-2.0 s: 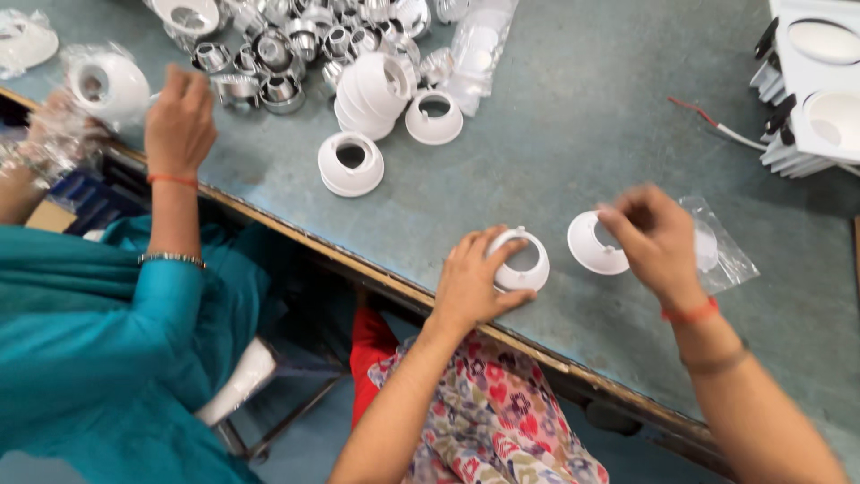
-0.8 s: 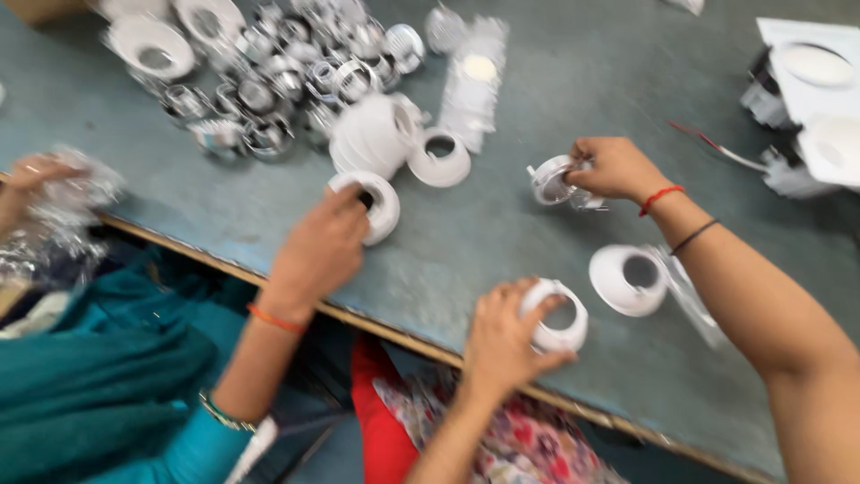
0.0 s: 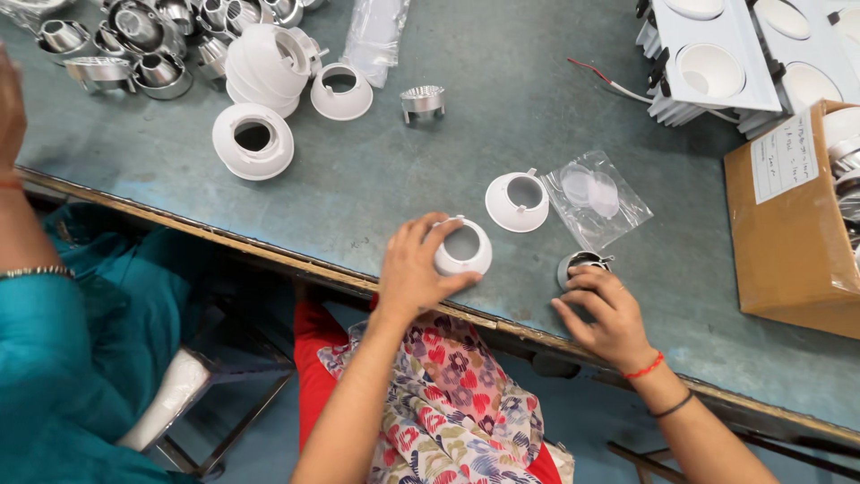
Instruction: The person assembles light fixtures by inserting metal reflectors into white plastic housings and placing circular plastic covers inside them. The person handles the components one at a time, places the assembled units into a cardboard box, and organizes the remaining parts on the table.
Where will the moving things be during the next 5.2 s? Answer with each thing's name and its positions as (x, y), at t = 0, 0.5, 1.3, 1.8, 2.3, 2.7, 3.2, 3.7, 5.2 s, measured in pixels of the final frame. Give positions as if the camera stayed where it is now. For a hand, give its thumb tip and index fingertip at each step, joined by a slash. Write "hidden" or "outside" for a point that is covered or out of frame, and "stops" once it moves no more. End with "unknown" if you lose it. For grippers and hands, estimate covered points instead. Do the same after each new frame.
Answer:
white plastic housing: (461, 249) (476, 251) (473, 274) (483, 280) (490, 281) (488, 279) (486, 280) (490, 278) (396, 213)
shiny metal reflector: (582, 273) (578, 274) (502, 255) (505, 262) (513, 263) (513, 262) (509, 266) (502, 269) (407, 184)
left hand: (475, 277)/(457, 223) (489, 283)/(466, 222) (481, 311)/(477, 222) (480, 308)/(485, 229) (497, 319)/(483, 217) (498, 317)/(483, 220) (500, 323)/(485, 223) (518, 303)/(501, 243) (489, 218)/(469, 190)
right hand: (555, 302)/(566, 300) (560, 297)/(584, 259) (510, 297)/(504, 227) (521, 303)/(495, 238) (520, 309)/(496, 240) (510, 309)/(502, 237) (504, 313)/(497, 240) (565, 223)/(511, 167) (443, 133)/(436, 88)

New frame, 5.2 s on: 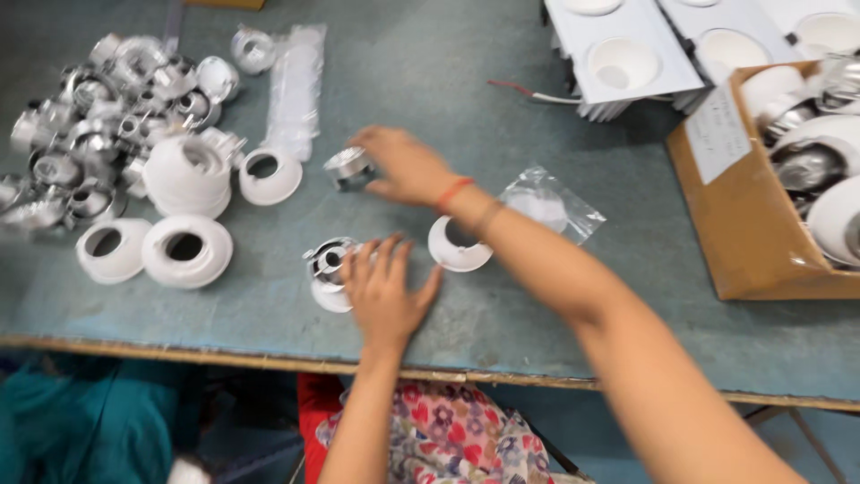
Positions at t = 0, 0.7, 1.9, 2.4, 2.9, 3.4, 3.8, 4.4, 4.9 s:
white plastic housing: (335, 286) (330, 291) (330, 291) (330, 291) (330, 291) (330, 291) (330, 291) (549, 214) (647, 195)
white plastic housing: (460, 243) (467, 243) (453, 344) (459, 337) (456, 336) (445, 355) (650, 324) (671, 282) (689, 255)
shiny metal reflector: (331, 261) (314, 277) (314, 277) (314, 277) (314, 277) (314, 277) (314, 277) (538, 214) (655, 173)
shiny metal reflector: (349, 168) (544, 327) (461, 330) (462, 325) (459, 328) (450, 341) (704, 334) (706, 300) (718, 271)
left hand: (436, 264)/(407, 242) (487, 274)/(446, 205) (473, 371)/(442, 271) (496, 355)/(454, 285) (481, 352)/(450, 299) (425, 386)/(402, 285) (379, 336)/(317, 308) (544, 250)/(524, 180) (654, 206)/(660, 130)
right hand: (375, 187)/(355, 148) (554, 310)/(552, 295) (491, 357)/(450, 302) (578, 279)/(489, 201) (439, 259)/(419, 212) (435, 379)/(447, 310) (632, 334)/(699, 312) (650, 304)/(717, 285) (657, 282)/(729, 261)

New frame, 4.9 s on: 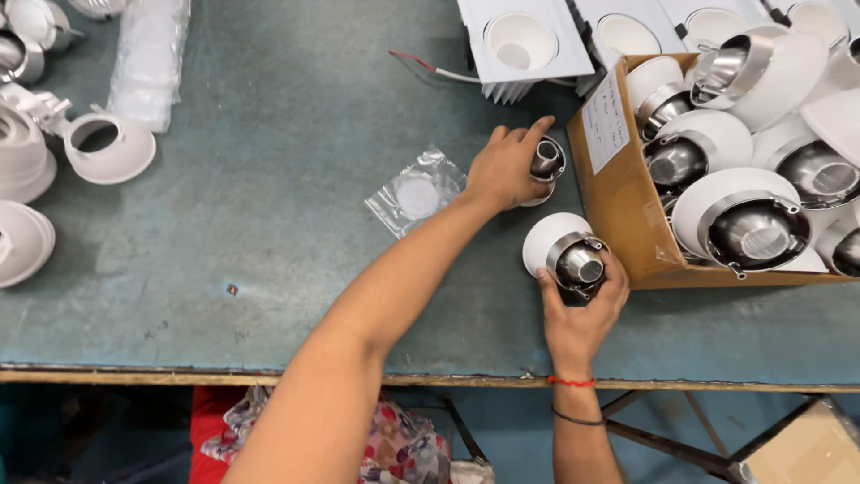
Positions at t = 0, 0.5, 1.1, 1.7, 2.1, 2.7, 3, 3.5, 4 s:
white plastic housing: (556, 246) (553, 238) (538, 240) stops
shiny metal reflector: (579, 263) (587, 249) (559, 224) stops
white plastic housing: (21, 243) (21, 243) (21, 243) (84, 231) (237, 243) (140, 237) (198, 312) (251, 281) (253, 279)
white plastic housing: hidden hidden hidden hidden (198, 296) (141, 256) stops
left hand: (544, 193)/(549, 115) (546, 271)/(538, 223) (367, 455)/(374, 406) (131, 270)/(79, 240) (261, 282)/(220, 241) (202, 259)/(129, 241) (234, 334)/(194, 308) (284, 298)/(239, 272) (296, 297)/(243, 274)
right hand: (540, 271)/(602, 251) (560, 252)/(607, 236) (568, 243)/(587, 252) (576, 249)/(595, 238) (576, 259)/(590, 250) (564, 263)/(574, 260) (481, 251)/(491, 238) (472, 188)/(475, 180) (453, 199)/(454, 190)

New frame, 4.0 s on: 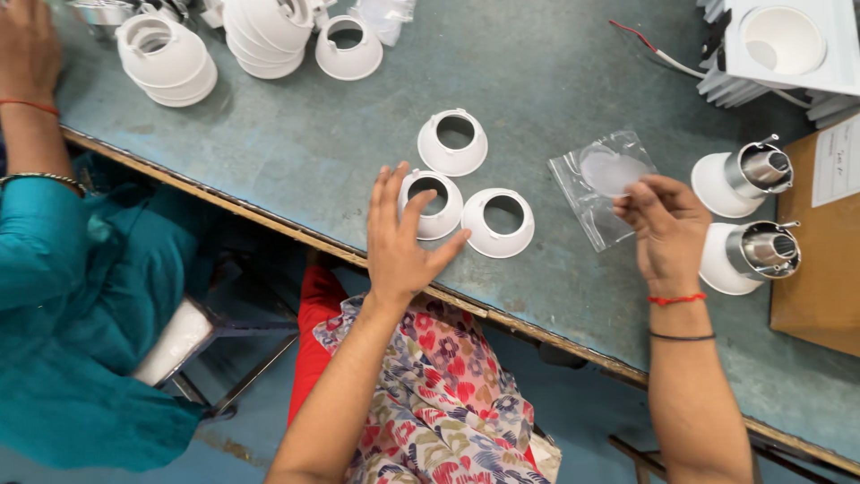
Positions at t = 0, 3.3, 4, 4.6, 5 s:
white plastic housing: (430, 204) (449, 165) (449, 165) (449, 165) (453, 175)
white plastic housing: (497, 222) (533, 225) (521, 243) (515, 247) (511, 242)
translucent round plastic cover: (626, 180) (551, 205) (523, 234) (522, 241) (518, 234)
left hand: (466, 232)/(434, 196) (543, 239)/(539, 176) (530, 271)/(519, 216) (522, 274)/(512, 230) (467, 202)/(444, 173)
right hand: (639, 190)/(642, 182) (567, 197)/(564, 193) (552, 226)/(547, 219) (537, 236)/(537, 232) (611, 189)/(628, 156)

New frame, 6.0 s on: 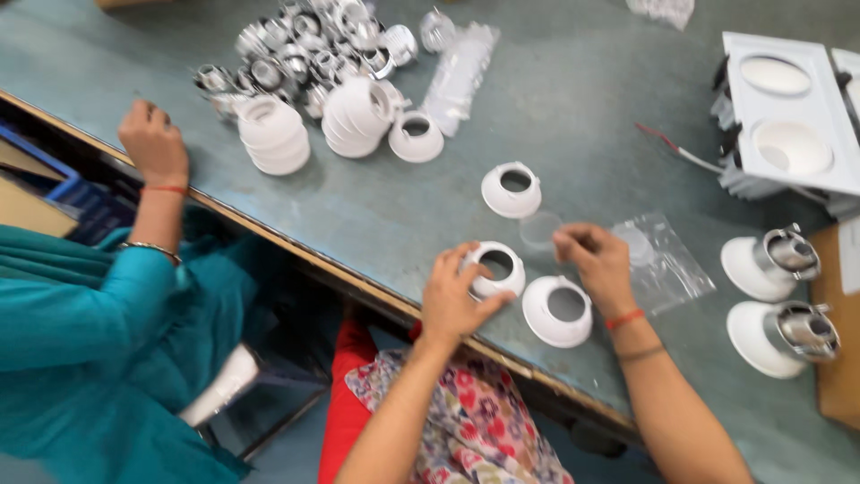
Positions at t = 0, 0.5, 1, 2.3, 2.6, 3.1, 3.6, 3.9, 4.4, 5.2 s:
white plastic housing: (494, 272) (496, 266) (495, 268) (512, 235) (496, 221) (487, 214) (489, 240) (484, 267) (503, 269) (500, 282)
translucent round plastic cover: (540, 231) (550, 236) (559, 242) (561, 215) (524, 299) (555, 228) (551, 226) (544, 232) (536, 235) (505, 275)
left hand: (509, 295)/(487, 274) (513, 288)/(496, 276) (516, 295)/(502, 270) (514, 249)/(499, 203) (492, 225)/(491, 219) (510, 233)/(481, 221) (510, 255)/(480, 253) (505, 280)/(474, 252) (525, 301)/(496, 237) (515, 317)/(484, 235)
right hand: (563, 235)/(561, 233) (570, 241)/(568, 236) (580, 245)/(578, 238) (580, 216)/(582, 214) (543, 280)/(535, 267) (575, 229)/(577, 226) (572, 226)/(573, 221) (566, 229)/(566, 221) (558, 233)/(558, 224) (527, 260)/(527, 254)

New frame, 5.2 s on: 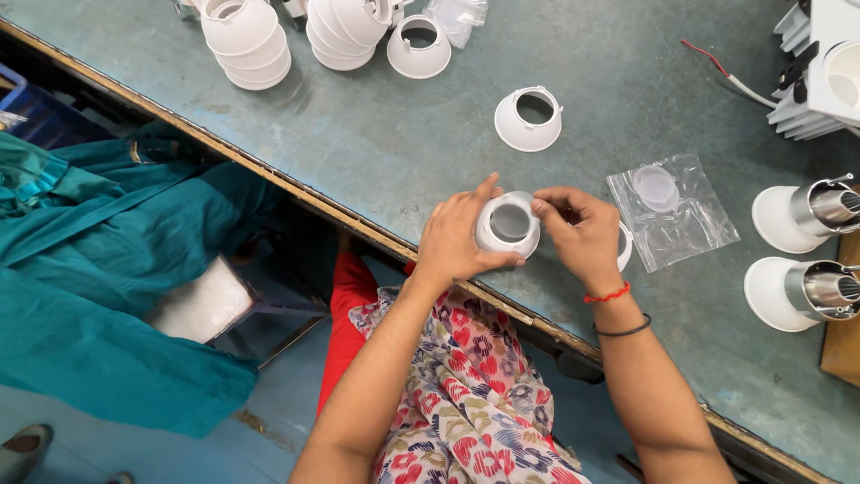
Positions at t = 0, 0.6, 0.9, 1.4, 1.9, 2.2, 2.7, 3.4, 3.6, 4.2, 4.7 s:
white plastic housing: (508, 227) (508, 229) (507, 229) (507, 228) (506, 228) (506, 227) (504, 229) (513, 213) (512, 214) (462, 188) (456, 189)
white plastic housing: (621, 246) (621, 246) (621, 246) (621, 246) (621, 246) (621, 246) (621, 246) (621, 246) (621, 246) (621, 246) (583, 250)
translucent round plastic cover: (512, 218) (510, 219) (510, 219) (510, 220) (508, 221) (508, 221) (504, 223) (516, 209) (515, 210) (459, 178) (455, 179)
left hand: (520, 264)/(493, 174) (520, 263)/(495, 174) (520, 263)/(496, 174) (521, 263)/(495, 175) (521, 262)/(496, 175) (521, 261)/(502, 180) (515, 260)/(506, 195) (525, 238)/(519, 193) (524, 240)/(519, 195) (496, 224)/(487, 193) (585, 272)/(567, 241)
right hand: (537, 203)/(538, 196) (537, 206)/(537, 200) (534, 207)/(535, 201) (535, 207)/(535, 201) (529, 212)/(530, 204) (524, 214)/(528, 205) (552, 207)/(545, 194) (541, 233)/(538, 209) (541, 232)/(535, 211) (670, 174)/(682, 162) (633, 190)/(657, 181)

